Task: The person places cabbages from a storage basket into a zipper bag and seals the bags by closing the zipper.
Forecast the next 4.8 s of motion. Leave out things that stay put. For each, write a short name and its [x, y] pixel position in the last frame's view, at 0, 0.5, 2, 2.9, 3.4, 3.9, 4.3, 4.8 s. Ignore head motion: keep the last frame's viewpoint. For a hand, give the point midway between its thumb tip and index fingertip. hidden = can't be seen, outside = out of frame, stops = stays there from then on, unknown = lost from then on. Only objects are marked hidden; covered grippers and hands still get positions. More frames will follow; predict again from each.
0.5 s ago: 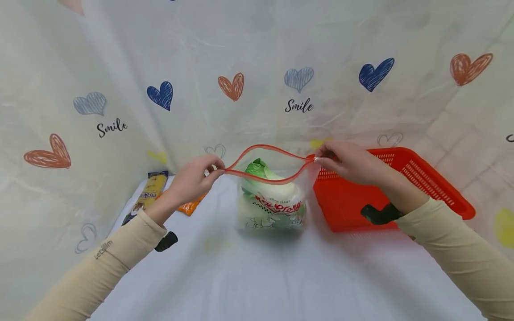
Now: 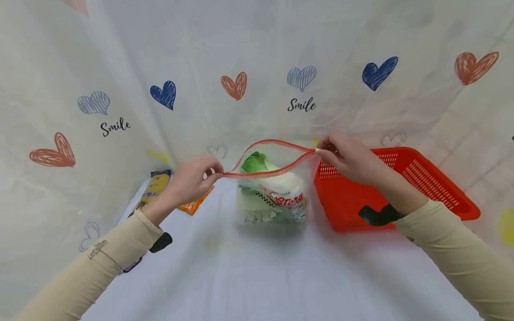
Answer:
clear Toy Story zipper bag with cabbages: [271, 188] [281, 197] [275, 192] stops
left hand: [228, 176] [231, 179] [226, 160] [298, 149] [309, 161] [314, 164] [303, 165] [261, 162]
right hand: [325, 158] [325, 155] [335, 156] [321, 157] [321, 161] [316, 165] [321, 165] [337, 161]

